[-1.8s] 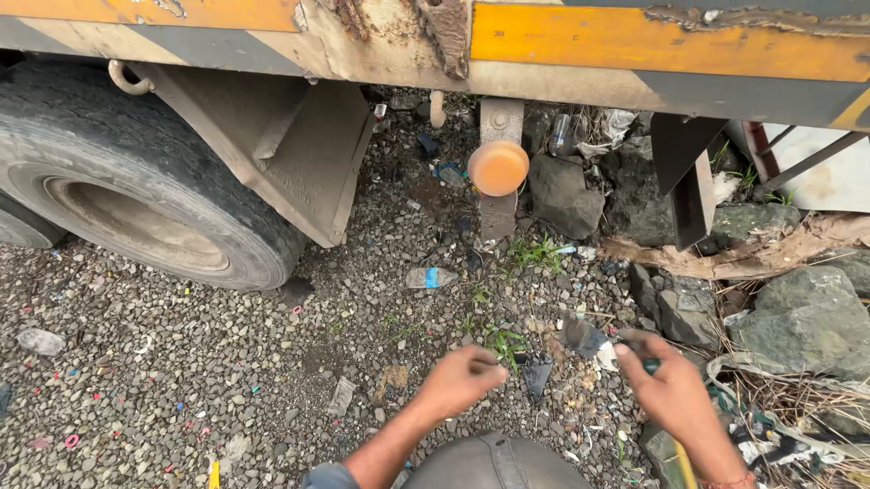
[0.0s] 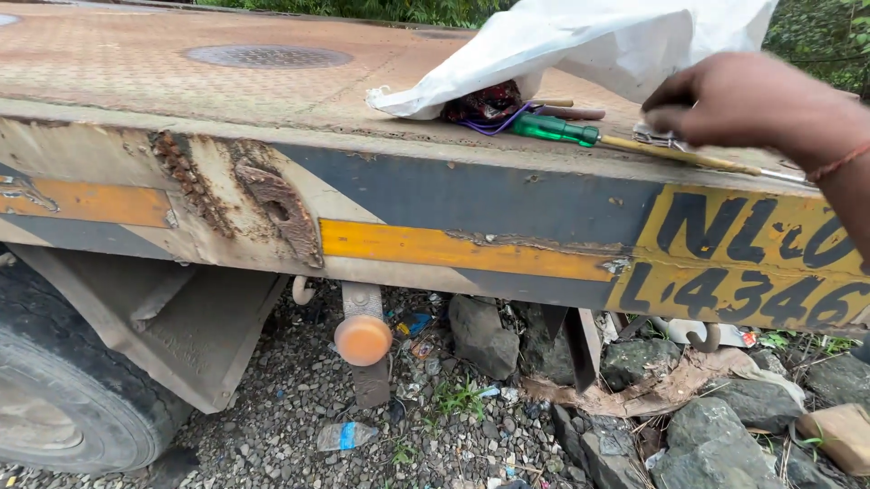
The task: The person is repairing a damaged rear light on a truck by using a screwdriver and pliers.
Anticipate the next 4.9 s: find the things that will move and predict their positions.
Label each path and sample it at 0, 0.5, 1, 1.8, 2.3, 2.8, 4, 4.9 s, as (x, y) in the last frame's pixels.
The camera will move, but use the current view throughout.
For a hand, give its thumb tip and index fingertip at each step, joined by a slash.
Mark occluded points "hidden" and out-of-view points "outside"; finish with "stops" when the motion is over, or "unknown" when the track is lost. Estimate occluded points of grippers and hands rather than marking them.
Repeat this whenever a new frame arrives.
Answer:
red marker light with white base and wires: hidden (681, 133) (554, 446) outside outside (389, 446) (396, 458) (403, 473)
small clear plastic wrapper: hidden (680, 133) (540, 446) outside outside (388, 448) (394, 460) (360, 446)
right hand: (656, 126)/(659, 112) (655, 120)/(688, 108) (556, 451)/(550, 408) outside outside (421, 462)/(419, 449) (402, 483)/(403, 442) (421, 468)/(415, 466)

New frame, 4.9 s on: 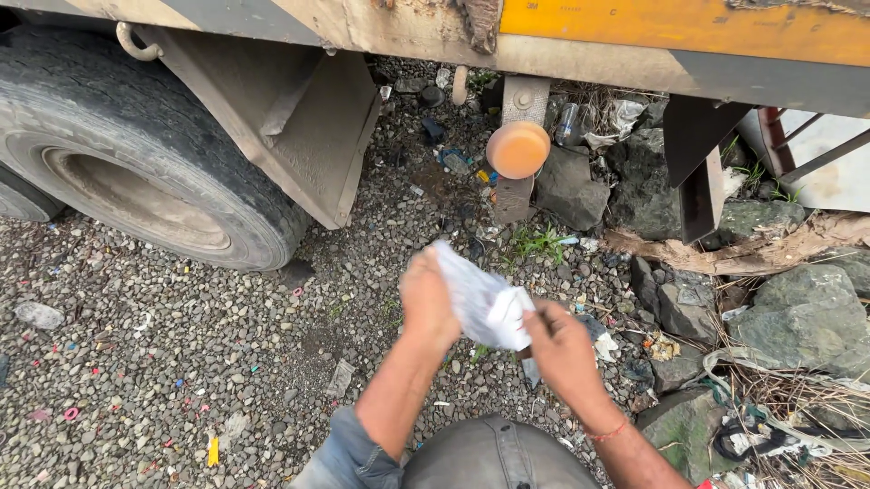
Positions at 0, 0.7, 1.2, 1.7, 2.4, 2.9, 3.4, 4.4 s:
red marker light with white base and wires: (508, 318) (528, 317) (516, 308) (498, 303) (508, 338) (498, 351) (490, 362) (484, 325)
small clear plastic wrapper: (469, 289) (437, 396) stops
left hand: (425, 252)/(444, 252) (525, 334)/(533, 285) (515, 322)/(510, 278) (506, 317)/(493, 279) (514, 304)/(521, 308) unknown
right hand: (528, 315)/(519, 313) (534, 308)/(537, 278) (565, 291)/(566, 273) (557, 273)/(550, 275) (677, 183)/(684, 175) outside outside/(847, 29) unknown

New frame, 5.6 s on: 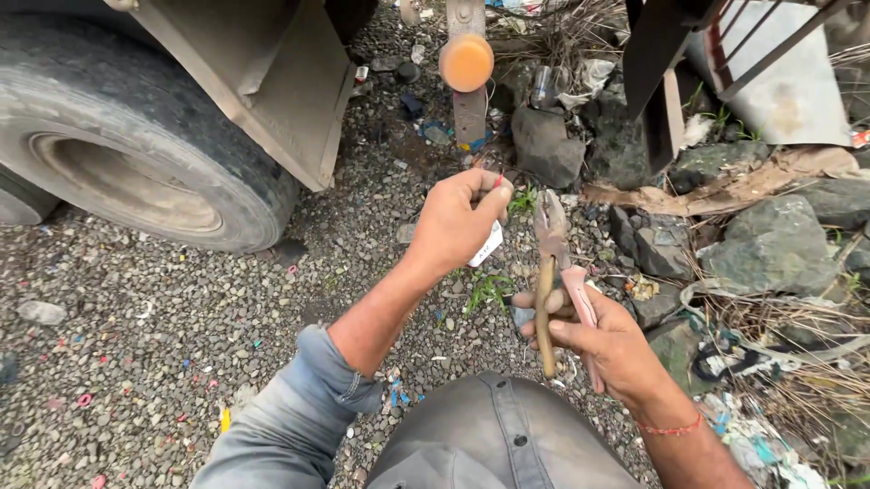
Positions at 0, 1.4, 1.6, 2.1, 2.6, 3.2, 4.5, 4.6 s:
red marker light with white base and wires: (485, 243) hidden hidden (484, 252) (476, 252) (466, 252) (482, 246) (483, 246)
pliers with worn pink and tan handles: (560, 278) (528, 232) (529, 233) (527, 244) (523, 232) (512, 223) (523, 191) (538, 195)
left hand: (507, 189)/(508, 195) (502, 202)/(494, 204) (497, 201)/(490, 213) (496, 210)/(491, 226) (496, 208)/(495, 214) (486, 202)/(479, 203) (492, 227)/(495, 230) (480, 214)/(486, 214)
right hand: (554, 324)/(546, 302) (535, 282)/(532, 266) (545, 278)/(539, 267) (540, 297)/(538, 288) (536, 284)/(529, 270) (529, 269)/(520, 237) (504, 217)/(503, 222) (513, 224)/(514, 230)

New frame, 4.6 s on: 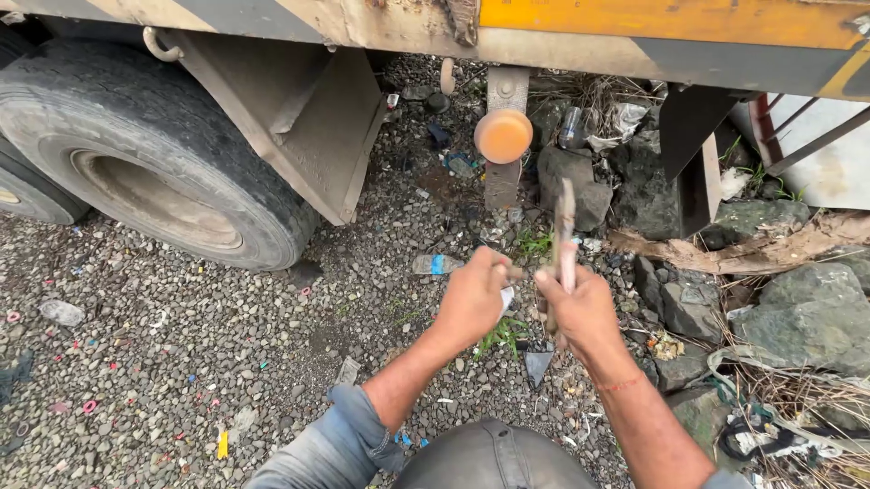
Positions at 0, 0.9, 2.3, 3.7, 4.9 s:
pliers with worn pink and tan handles: (564, 254) (558, 323) (532, 299) (617, 284) (546, 289)
left hand: (503, 267)/(508, 266) (493, 253)/(498, 251) (499, 269)/(500, 273) (505, 281)/(489, 296) (508, 263)/(510, 267)
right hand: (536, 277)/(536, 282) (554, 367)/(546, 350) (546, 339)/(542, 320) (605, 312)/(603, 298) (560, 333)/(559, 307)

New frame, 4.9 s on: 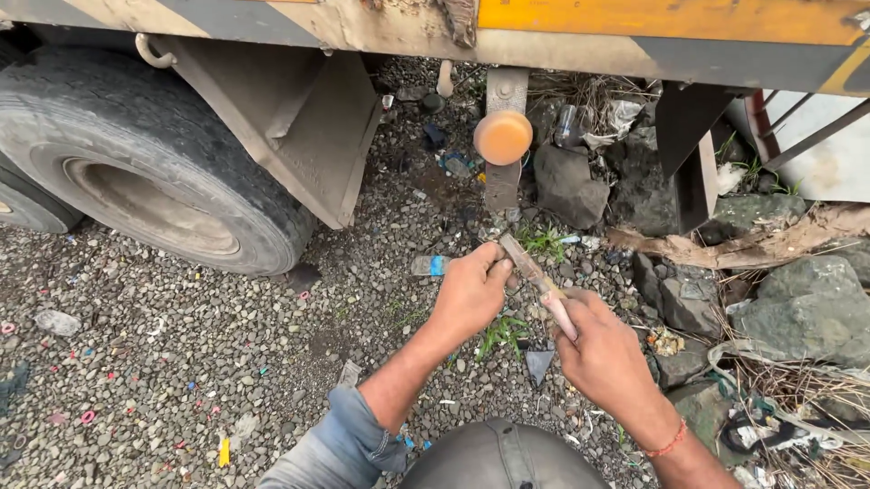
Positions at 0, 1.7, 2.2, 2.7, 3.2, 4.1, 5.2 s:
red marker light with white base and wires: hidden (479, 338) (520, 314) (534, 332) (508, 321) (499, 295) (514, 288)
left hand: (507, 263)/(509, 267) (487, 299)/(490, 303) (521, 262)/(531, 261) (536, 281)/(545, 278) (512, 273)/(513, 267) (512, 271)/(509, 271) (532, 262)/(520, 260)

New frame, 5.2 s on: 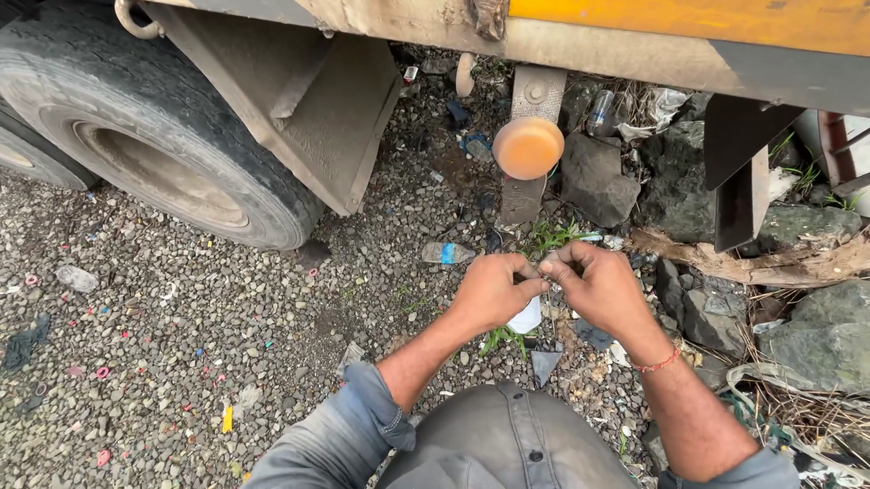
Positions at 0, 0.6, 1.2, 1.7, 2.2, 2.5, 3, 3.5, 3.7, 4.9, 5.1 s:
red marker light with white base and wires: (525, 315) (526, 307) (534, 303) (549, 272) (539, 246) (532, 246) (519, 255) (518, 253) (525, 258) (535, 223) (533, 221)
left hand: (546, 290)/(534, 285) (543, 278)/(528, 277) (529, 250)/(530, 254) (502, 215)/(495, 211) (506, 203)/(505, 194) (518, 212)/(508, 195) (510, 198)/(517, 200) (498, 199)/(513, 194) (504, 204)/(519, 199) (498, 201)/(507, 210) (498, 201)/(508, 208)
right hand: (548, 266)/(554, 264) (537, 291)/(539, 266) (535, 284)/(538, 273) (548, 245)/(554, 242) (541, 211)/(548, 211) (538, 210)/(544, 211) (531, 217)/(543, 224) (520, 212)/(533, 221) (520, 214)/(532, 220) (560, 217)/(552, 197) (559, 213)/(558, 186)

